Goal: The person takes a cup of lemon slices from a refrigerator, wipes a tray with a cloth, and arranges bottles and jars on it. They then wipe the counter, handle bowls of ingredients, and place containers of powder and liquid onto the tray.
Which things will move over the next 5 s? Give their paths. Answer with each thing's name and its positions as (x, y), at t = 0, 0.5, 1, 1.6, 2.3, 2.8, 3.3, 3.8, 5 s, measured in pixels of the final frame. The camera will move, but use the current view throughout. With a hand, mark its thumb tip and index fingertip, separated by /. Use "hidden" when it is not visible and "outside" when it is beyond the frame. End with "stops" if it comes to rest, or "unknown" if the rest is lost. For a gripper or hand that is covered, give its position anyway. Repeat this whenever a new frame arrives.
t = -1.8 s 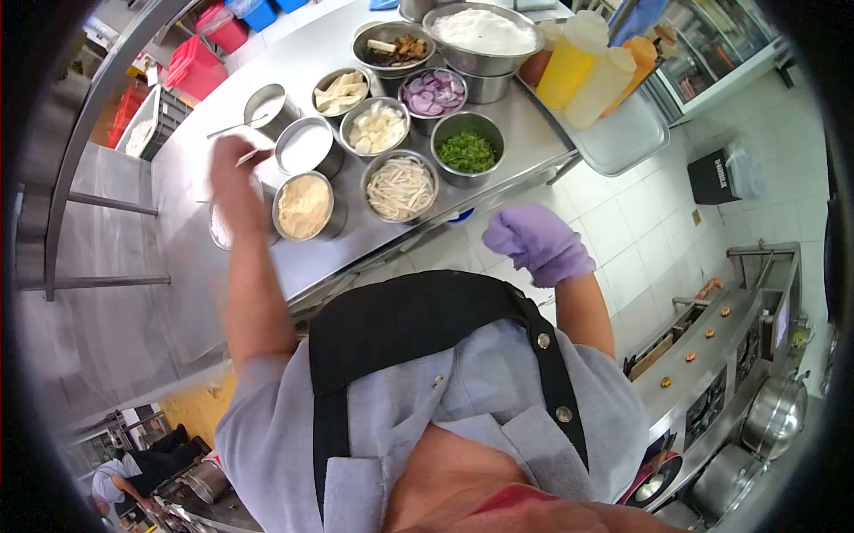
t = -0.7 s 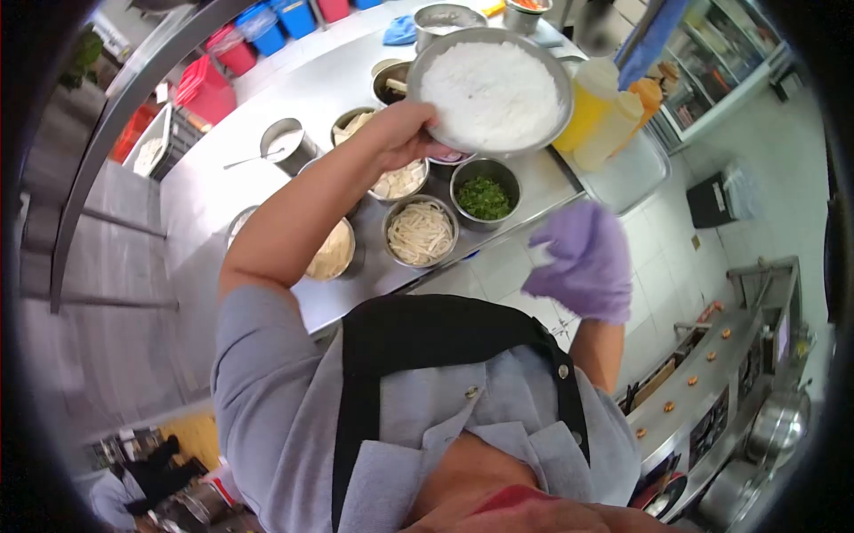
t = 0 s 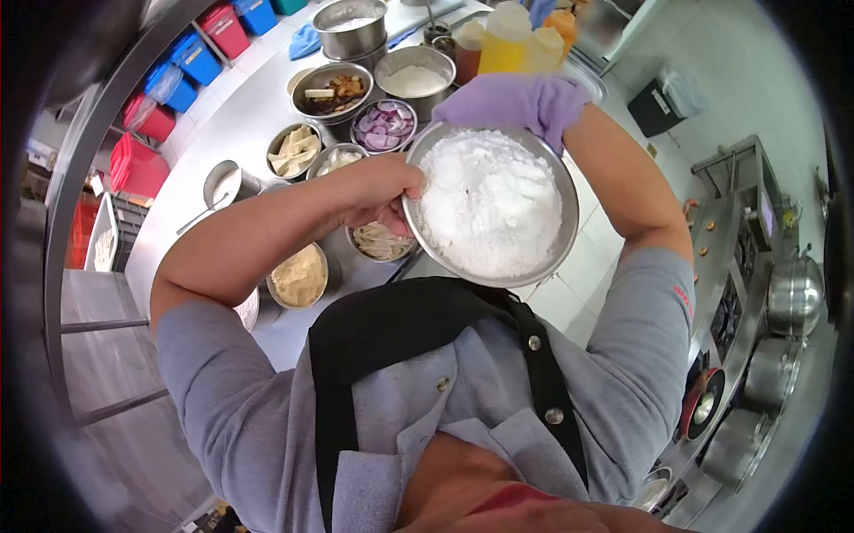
wide steel bowl of white powder: (490, 201) (517, 139) (505, 119) (247, 63) (243, 114) stops
steel container of off-white flour: (415, 80) (415, 80) (415, 80) (415, 80) (415, 80) (417, 73) (423, 64) (520, 108) (357, 462)
purple cloth: (514, 104) (585, 230) (584, 180) (638, 220) (632, 238) (646, 247) (646, 255) (539, 235) (355, 449)
left hand: (418, 192)/(431, 198) (462, 154)/(464, 145) (445, 158)/(459, 151) (234, 102)/(247, 96) (247, 124)/(258, 128) (434, 76)/(432, 85) (427, 69)/(427, 67) (513, 160)/(498, 150) (323, 472)/(317, 470)
right hand: (463, 131)/(445, 124) (538, 180)/(571, 145) (588, 96)/(563, 80) (610, 184)/(613, 168) (610, 206)/(625, 177) (622, 217)/(636, 188) (641, 219)/(634, 205) (522, 184)/(529, 170) (336, 463)/(319, 457)

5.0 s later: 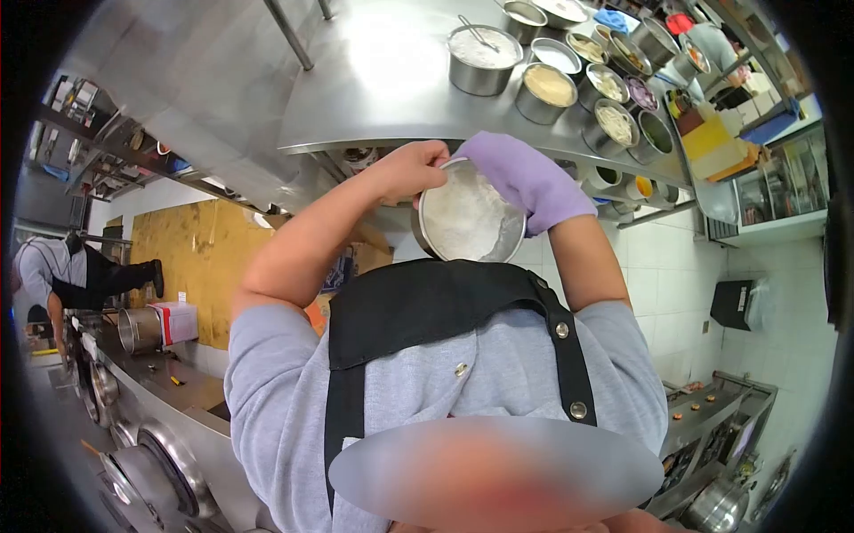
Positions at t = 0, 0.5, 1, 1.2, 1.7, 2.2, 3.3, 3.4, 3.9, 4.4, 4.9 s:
steel container of off-white flour: (470, 213) (388, 71) (386, 49) (392, 45) (414, 34) stops
steel container partly filled with white granules: (654, 39) (654, 39) (654, 39) (654, 39) (654, 39) (656, 41) (734, 167) (732, 180) (694, 58) outside outside
purple cloth: (528, 179) (564, 218) (600, 210) (645, 201) (721, 203) (724, 233) (745, 203) (735, 218) (739, 203) (735, 198) (731, 177)
left hand: (441, 182)/(439, 175) (361, 83)/(357, 84) (370, 57)/(371, 55) (362, 41)/(354, 54) (656, 35)/(647, 29) (655, 29)/(647, 31) (713, 145)/(710, 141) (715, 159)/(712, 152) (672, 44)/(665, 38) outside outside/(388, 3)
right hand: (481, 180)/(470, 160) (527, 202)/(513, 197) (575, 186)/(559, 180) (626, 179)/(611, 175) (709, 182)/(703, 175) (707, 219)/(708, 201) (755, 167)/(762, 169) (750, 171)/(757, 172) (747, 175)/(754, 178) (742, 170)/(750, 175) (732, 149)/(741, 153)

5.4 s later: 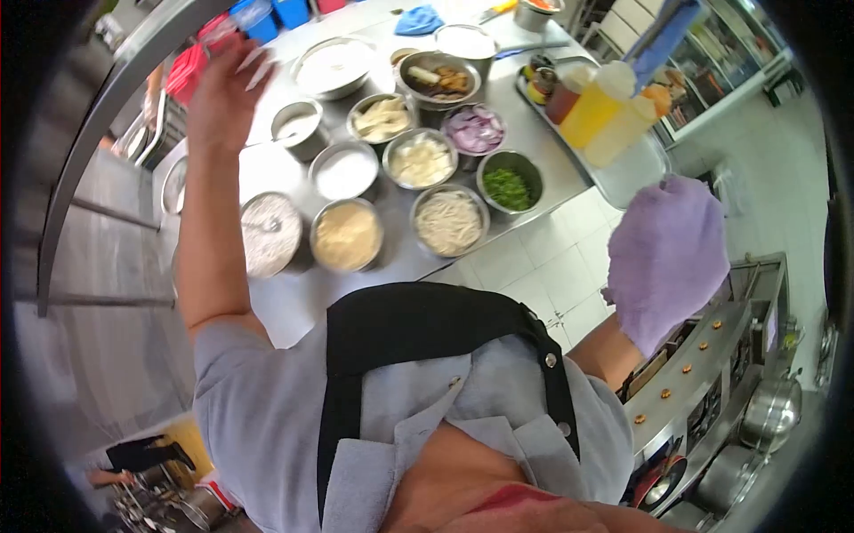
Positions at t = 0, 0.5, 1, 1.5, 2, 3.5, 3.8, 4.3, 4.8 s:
steel container full of white granules: (466, 48) (468, 45) (481, 29) (609, 112) (519, 354) (518, 380) (442, 365) (148, 197) (212, 136)
purple cloth: (666, 259) (708, 245) (672, 233) (612, 226) (594, 393) hidden (520, 401) (474, 361) (424, 366)
left hand: (229, 56)/(241, 40) (511, 94)/(499, 81) (482, 29)/(487, 28) (579, 137)/(576, 138) (462, 361)/(473, 340) (479, 393)/(465, 400) (384, 388)/(382, 381) (133, 225)/(133, 235) (199, 145)/(197, 149)
right hand: (668, 210)/(680, 201) (700, 210)/(708, 204) (660, 211)/(662, 198) (640, 208)/(654, 180) (567, 355)/(561, 318) (512, 337)/(486, 343) (490, 406)/(476, 388) (467, 328)/(451, 339) (411, 348)/(406, 330)

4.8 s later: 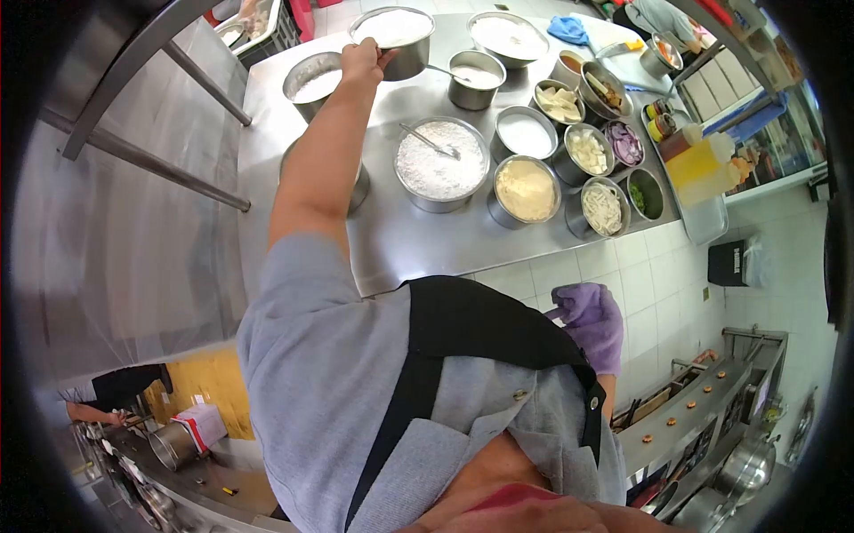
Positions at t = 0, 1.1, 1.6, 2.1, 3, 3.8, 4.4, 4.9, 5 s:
steel container partly filled with white granules: (315, 84) (318, 87) (316, 99) stops
steel container full of white granules: (394, 40) (393, 75) (393, 75) (399, 74) (395, 75) (416, 72) stops
purple cloth: (588, 322) (523, 273) (487, 245) (488, 244) (498, 245) (496, 246) (499, 243) (523, 252) (538, 256)
left hand: (375, 43)/(371, 45) (335, 94)/(334, 96) (337, 104)/(339, 92) (390, 79)/(395, 65) (416, 79)/(413, 67) (439, 89)/(442, 80) (317, 74)/(312, 69) (396, 178)/(403, 152) (457, 226)/(472, 207)
right hand: (582, 305)/(578, 288) (491, 274)/(493, 272) (466, 240)/(470, 240) (464, 246)/(472, 244) (469, 247)/(476, 245) (464, 250)/(471, 248) (462, 246)/(469, 242) (486, 256)/(486, 256) (500, 261)/(499, 261)

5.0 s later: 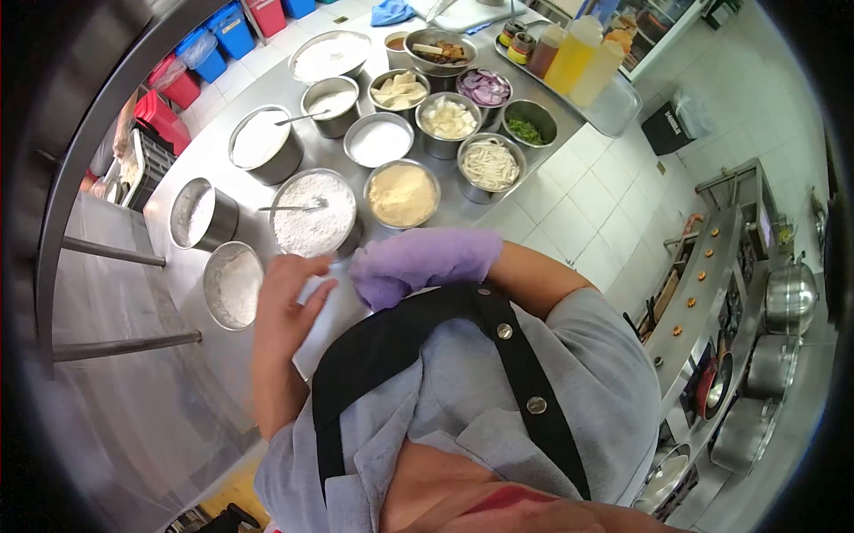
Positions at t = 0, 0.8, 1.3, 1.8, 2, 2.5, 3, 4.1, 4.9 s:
purple cloth: (422, 263) (625, 147) (483, 33) (453, 53) (451, 53) (470, 81) (516, 109) (537, 124) (455, 67)
left hand: (328, 282)/(327, 261) (372, 257)/(360, 261) (381, 249)/(369, 255) stops
right hand: (386, 289)/(388, 288) (639, 132)/(639, 131) (485, 12)/(480, 16) (448, 50)/(436, 39) (444, 62)/(430, 43) (492, 87)/(471, 65) (529, 113)/(524, 91) (542, 122)/(534, 105) (465, 56)/(457, 49)

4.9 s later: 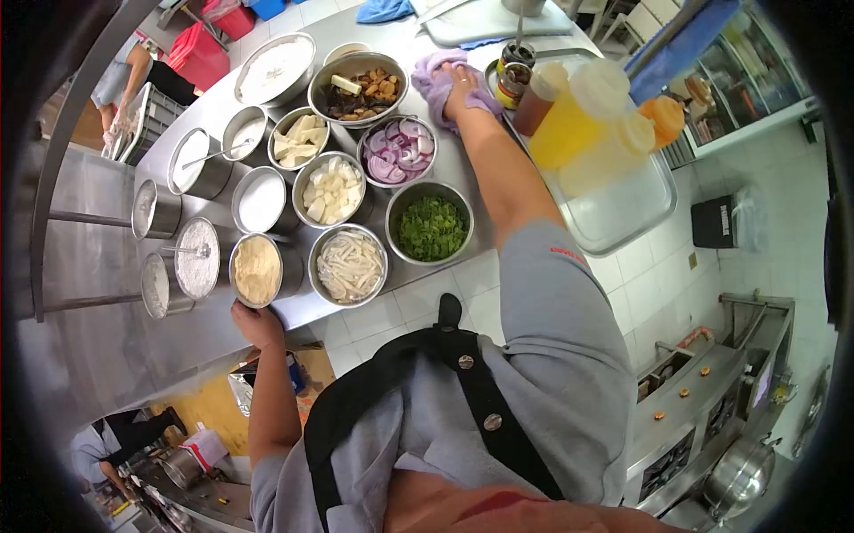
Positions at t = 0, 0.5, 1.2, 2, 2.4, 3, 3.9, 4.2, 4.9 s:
purple cloth: (451, 85) (508, 202) (556, 324) (495, 184) stops
rectangular metal tray: (590, 173) (590, 173) (590, 173) (590, 173) (596, 159) (594, 157) (578, 214) stops
left hand: (255, 301)/(246, 298) (253, 311)/(238, 302) (372, 423)/(372, 412) (553, 263)/(542, 254) (564, 218)/(563, 220) (575, 236)/(574, 238) (203, 290)/(164, 295) (206, 285)/(157, 276) (216, 292)/(167, 265)
right hand: (438, 82)/(436, 69) (485, 218)/(487, 199) (552, 318)/(554, 309) (665, 196)/(664, 189) (656, 149)/(660, 152) (655, 161)/(660, 165) (171, 288)/(169, 265) (163, 259)/(166, 236) (213, 254)/(208, 252)

